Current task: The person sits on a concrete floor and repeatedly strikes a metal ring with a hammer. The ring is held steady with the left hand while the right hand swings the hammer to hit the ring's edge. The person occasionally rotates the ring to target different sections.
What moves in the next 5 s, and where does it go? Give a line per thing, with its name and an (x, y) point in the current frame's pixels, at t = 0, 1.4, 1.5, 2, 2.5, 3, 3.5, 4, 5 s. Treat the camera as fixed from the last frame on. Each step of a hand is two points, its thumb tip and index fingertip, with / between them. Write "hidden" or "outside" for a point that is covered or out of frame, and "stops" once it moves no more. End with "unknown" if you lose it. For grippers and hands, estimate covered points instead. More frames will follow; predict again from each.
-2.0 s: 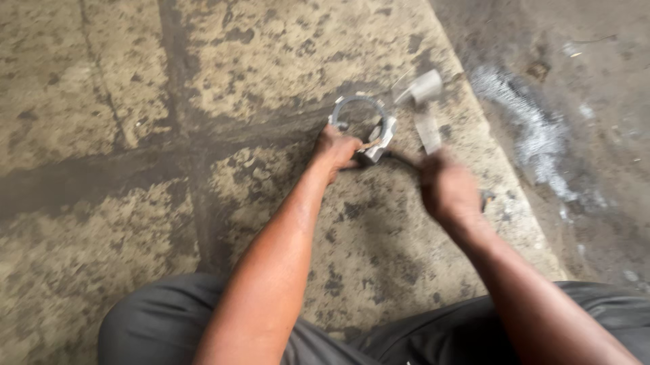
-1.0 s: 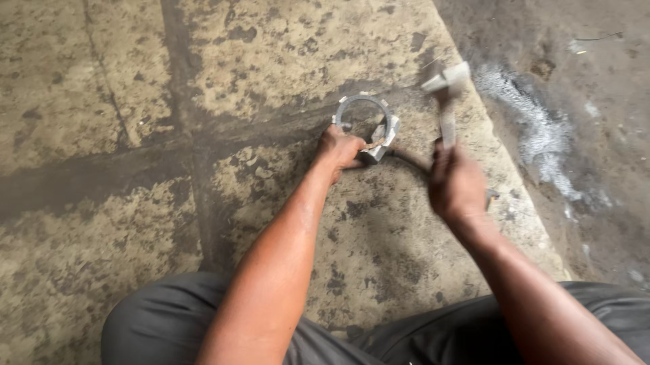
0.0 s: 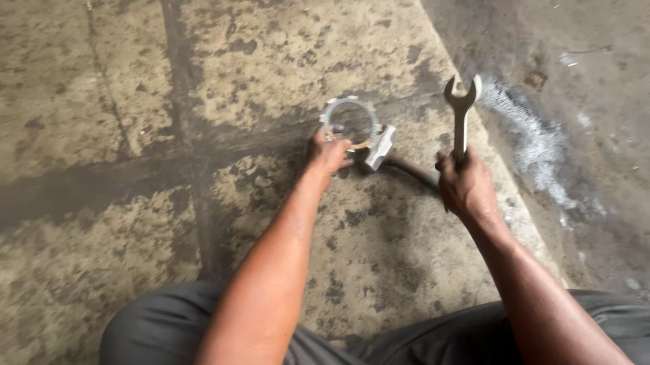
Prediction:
toothed metal ring: (349, 124) (366, 129) (363, 127) (354, 119) (351, 122) (353, 119) (350, 118) (351, 117) (353, 126)
silver open-end wrench: (460, 142) (457, 166) (454, 174) (448, 141) (410, 159) (433, 141) (398, 165) (412, 148) (395, 176)
left hand: (348, 143)/(338, 127) (363, 150)/(348, 134) (358, 149)/(348, 133) (349, 146)/(324, 126) (351, 137)/(319, 110) (349, 139)/(323, 116) (349, 137)/(326, 117) (348, 137)/(327, 116) (349, 140)/(323, 122)
right hand: (441, 150)/(448, 154) (438, 197)/(453, 202) (439, 200)/(456, 205) (428, 166)/(428, 168) (420, 177)/(414, 186) (425, 171)/(421, 184) (432, 179)/(424, 171) (416, 174)/(411, 181) (398, 189)/(400, 209)

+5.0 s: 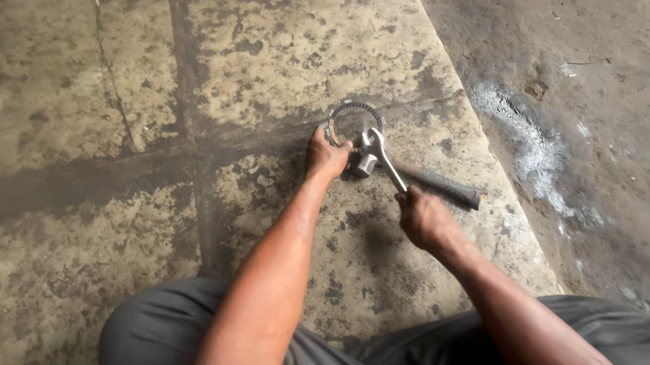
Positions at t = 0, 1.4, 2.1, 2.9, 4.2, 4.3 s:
silver open-end wrench: (396, 179) (401, 172) (420, 157) (404, 176) (416, 152) (431, 140)
right hand: (399, 192)/(401, 212) (407, 188)/(412, 208) (416, 179)/(406, 193) (403, 189)/(412, 195) (416, 178)/(414, 186) (422, 168)/(413, 178)

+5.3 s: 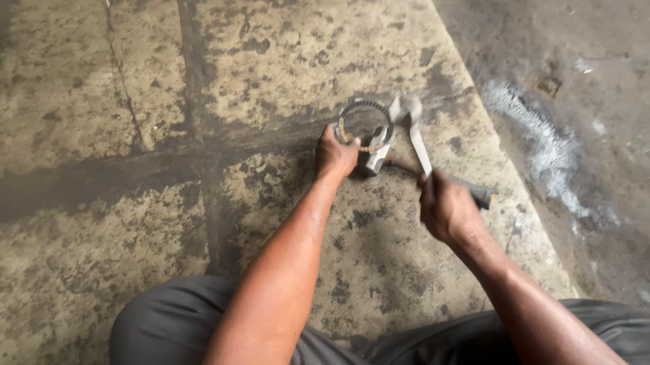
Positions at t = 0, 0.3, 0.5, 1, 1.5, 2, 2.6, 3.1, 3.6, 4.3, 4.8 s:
silver open-end wrench: (424, 162) (406, 173) (417, 163) (413, 182) (425, 164) (416, 165) (435, 142) (435, 136) (418, 153) (431, 141) (403, 175)
left hand: (356, 138)/(335, 125) (354, 139)/(330, 122) (355, 138)/(331, 120) (367, 147)/(333, 127) (354, 142)/(327, 121) (358, 144)/(331, 125) (362, 143)/(326, 130) (360, 146)/(330, 138) stops
right hand: (426, 182)/(422, 196) (414, 187)/(414, 197) (420, 190)/(426, 203) (415, 198)/(417, 193) (429, 183)/(422, 190) (424, 183)/(420, 193) (431, 171)/(424, 188) (427, 170)/(424, 186) (424, 168)/(421, 180) (426, 167)/(422, 182) (415, 177)/(412, 190)

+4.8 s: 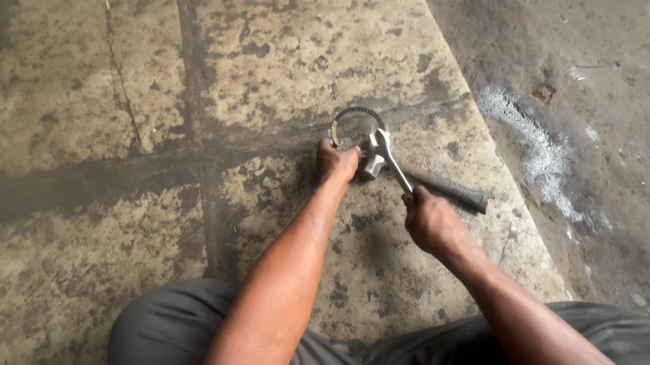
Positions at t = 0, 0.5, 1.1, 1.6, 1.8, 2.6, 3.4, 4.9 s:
silver open-end wrench: (402, 180) (426, 145) (402, 179) (421, 148) (400, 178) (423, 151) (432, 138) (409, 163)
left hand: (358, 149)/(328, 141) (358, 149)/(331, 145) (358, 150)/(332, 142) (358, 150)/(335, 145) (358, 148)/(332, 141) (359, 148)/(334, 143) (356, 148)/(326, 138) (364, 155)/(349, 158)
right hand: (413, 183)/(411, 196) (423, 178)/(419, 191) (413, 185)/(409, 195) (417, 181)/(417, 178) (414, 187)/(410, 176) (423, 182)/(420, 153) (427, 175)/(434, 140) (418, 185)/(414, 188)

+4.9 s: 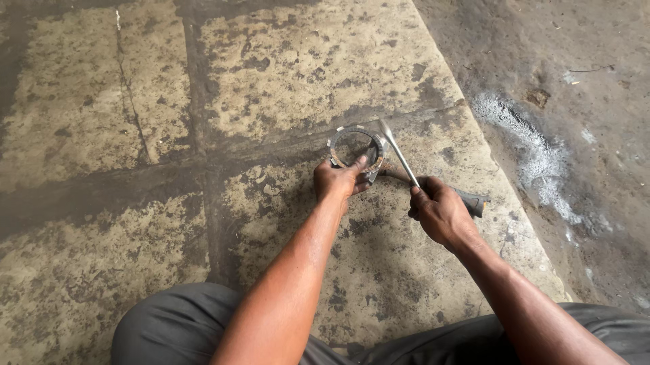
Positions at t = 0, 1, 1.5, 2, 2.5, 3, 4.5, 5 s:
toothed metal ring: (355, 150) (356, 160) (358, 166) stops
silver open-end wrench: (406, 168) (410, 176) (411, 180) (412, 170) (439, 149) (404, 183) (410, 170) (426, 154)
left hand: (363, 161)/(348, 164) (361, 169)/(341, 170) (331, 144)/(313, 157) (340, 153)/(337, 152) (340, 153)/(338, 151) (339, 150)/(336, 147) (342, 148)/(338, 145) (346, 149)/(341, 144)
right hand: (416, 189)/(412, 192) (423, 190)/(419, 188) (422, 192)/(420, 191) (424, 192)/(419, 189) (433, 182)/(429, 179) (420, 191)/(416, 193) (418, 189)/(419, 180) (425, 187)/(422, 181)

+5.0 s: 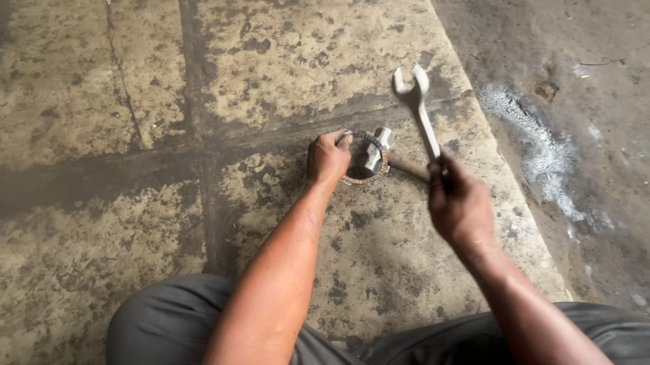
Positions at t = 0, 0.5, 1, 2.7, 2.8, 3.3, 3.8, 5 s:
silver open-end wrench: (432, 142) (408, 175) (434, 145) (415, 165) (433, 138) (408, 168) (422, 151) (413, 167)
right hand: (429, 176)/(427, 170) (422, 182)/(421, 171) (429, 178)/(429, 163) (427, 179)/(424, 158) (434, 174)/(432, 151) (425, 177)/(417, 156) (424, 172)/(428, 157) (424, 183)/(425, 169)

